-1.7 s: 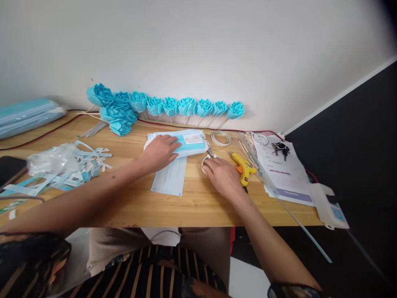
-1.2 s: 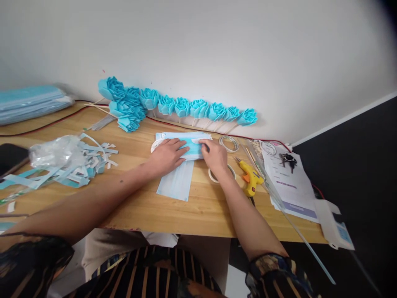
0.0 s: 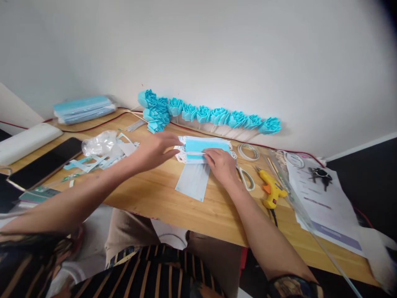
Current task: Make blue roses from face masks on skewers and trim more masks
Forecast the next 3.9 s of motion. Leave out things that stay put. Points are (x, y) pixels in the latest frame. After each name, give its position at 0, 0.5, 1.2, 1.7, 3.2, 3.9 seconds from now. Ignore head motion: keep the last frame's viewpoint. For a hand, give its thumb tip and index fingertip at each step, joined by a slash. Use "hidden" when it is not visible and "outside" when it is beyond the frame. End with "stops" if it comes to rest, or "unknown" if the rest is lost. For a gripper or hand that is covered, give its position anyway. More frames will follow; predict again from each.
left hand: (179, 150)/(182, 147) (192, 154)/(196, 157) (175, 133)/(179, 134) (174, 133)/(179, 135) (180, 148)/(182, 151) (182, 153)/(188, 151)
right hand: (205, 155)/(201, 153) (201, 160)/(200, 150) (204, 159)/(200, 150) (212, 147)/(211, 145) (207, 145)/(210, 145) (199, 152)/(203, 143)

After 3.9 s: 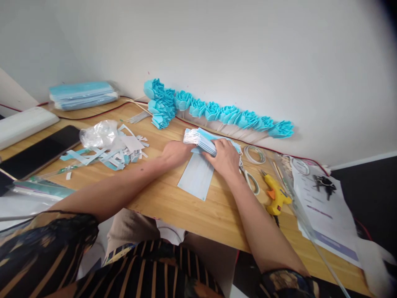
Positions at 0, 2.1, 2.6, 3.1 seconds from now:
thick stack of blue masks: (208, 143) (234, 184) (224, 187) (230, 186)
left hand: (187, 151)/(193, 149) (201, 149)/(205, 146) unknown
right hand: (205, 151)/(210, 142) (241, 164)/(228, 164) (231, 169)/(219, 165) (238, 165)/(224, 163)

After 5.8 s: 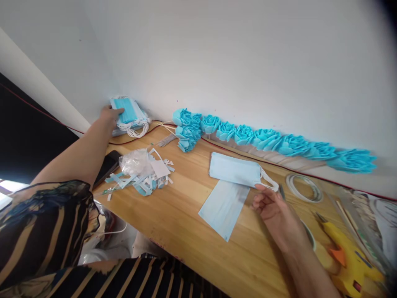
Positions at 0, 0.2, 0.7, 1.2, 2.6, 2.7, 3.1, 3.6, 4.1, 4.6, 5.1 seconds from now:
thin stack of trimmed blue masks: (234, 170) (234, 170) (234, 170) (238, 170) (225, 212) (225, 218) (216, 229) (216, 256) (191, 216) (194, 253) (229, 265)
single pale mask with one ear loop: hidden hidden hidden hidden (265, 201) (265, 201) (265, 201) (265, 201) (265, 201) (246, 190) hidden
left hand: (127, 109)/(120, 107) (128, 110)/(117, 106) (199, 155)/(203, 149) (236, 181)/(235, 176) (239, 202)/(239, 199) (239, 210)/(239, 209) (224, 217)/(221, 210) (238, 247)/(222, 241) (200, 198)/(193, 194) (204, 238)/(194, 230) (237, 252)/(233, 244)
right hand: (274, 191)/(258, 187) (272, 193)/(256, 188) (225, 214)/(221, 207) (222, 215)/(219, 209) (259, 226)/(289, 177) (249, 223)/(262, 175) (282, 234)/(267, 242) (279, 237)/(270, 240) (264, 187)/(267, 189) (253, 169)/(250, 168) (242, 211)/(239, 199)

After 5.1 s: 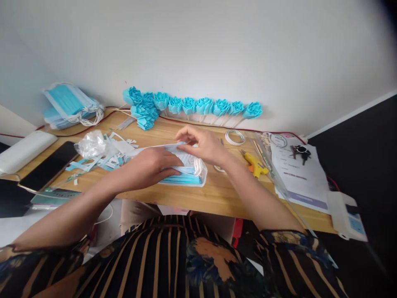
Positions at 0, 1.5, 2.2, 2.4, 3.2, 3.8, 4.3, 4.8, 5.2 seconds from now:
thin stack of trimmed blue masks: (174, 175) (161, 166) (161, 177) (160, 179) (162, 176) (165, 175) (164, 174) (162, 174) (161, 175)
left hand: (179, 168)/(180, 169) (168, 159)/(165, 162) (174, 169)/(174, 170) (174, 171)/(175, 173) (187, 166)/(178, 171) (187, 161)/(186, 166) (192, 179)/(184, 200) (192, 184)/(187, 196) (193, 185)/(189, 197)
right hand: (180, 145)/(178, 140) (200, 163)/(197, 163) (196, 173)/(194, 173) (187, 170)/(188, 180) (192, 173)/(201, 186) (195, 170)/(202, 185) (189, 186)/(191, 200) (191, 175)/(191, 184) (173, 160)/(181, 170)

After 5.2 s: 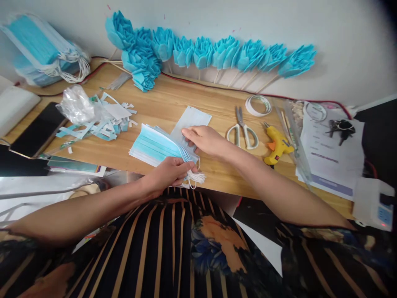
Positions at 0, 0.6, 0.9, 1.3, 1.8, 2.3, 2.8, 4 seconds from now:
thin stack of trimmed blue masks: (163, 148) (185, 108) (202, 123) (198, 123) (200, 121) (202, 119) (196, 122) (192, 121)
white-handled scissors: (241, 129) (241, 129) (241, 129) (241, 129) (241, 129) (241, 129) (241, 129) (233, 153)
left hand: (200, 161)/(195, 174) (185, 153)/(178, 163) (181, 146)/(175, 150) (182, 145)/(176, 154) (184, 141)/(183, 148) (188, 139)/(187, 151) (186, 150)/(175, 153) (178, 141)/(174, 151)
right hand: (177, 132)/(186, 143) (185, 132)/(189, 137) (194, 132)/(194, 132) (194, 131)/(194, 131) (195, 130)/(195, 129) (196, 124)/(196, 123) (195, 127)/(196, 128) (239, 162)/(223, 145)

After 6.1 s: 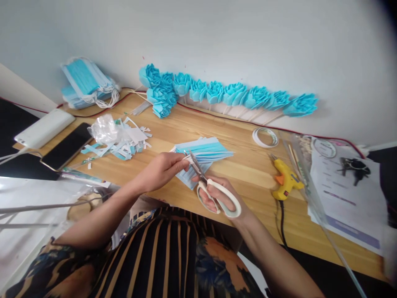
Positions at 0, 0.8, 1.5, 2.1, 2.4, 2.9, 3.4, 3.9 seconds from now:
thin stack of trimmed blue masks: (203, 152) (211, 162) (225, 168) (248, 181) (228, 170) (225, 171) (221, 168) (217, 163)
white-handled scissors: (207, 185) (209, 194) (215, 200) (218, 205) (218, 189) (209, 187) (203, 183) (199, 181)
left hand: (190, 161)/(184, 173) (193, 171)/(179, 182) (198, 175)/(200, 155) (209, 186)/(217, 186) (211, 163)/(204, 170) (202, 161)/(197, 169) (200, 160)/(195, 168) (197, 155)/(198, 162)
right hand: (206, 186)/(193, 183) (210, 203)/(193, 191) (220, 205)/(198, 199) (224, 217)/(198, 201) (221, 195)/(202, 188) (209, 184)/(197, 182) (205, 182)/(195, 179) (203, 177)/(194, 177)

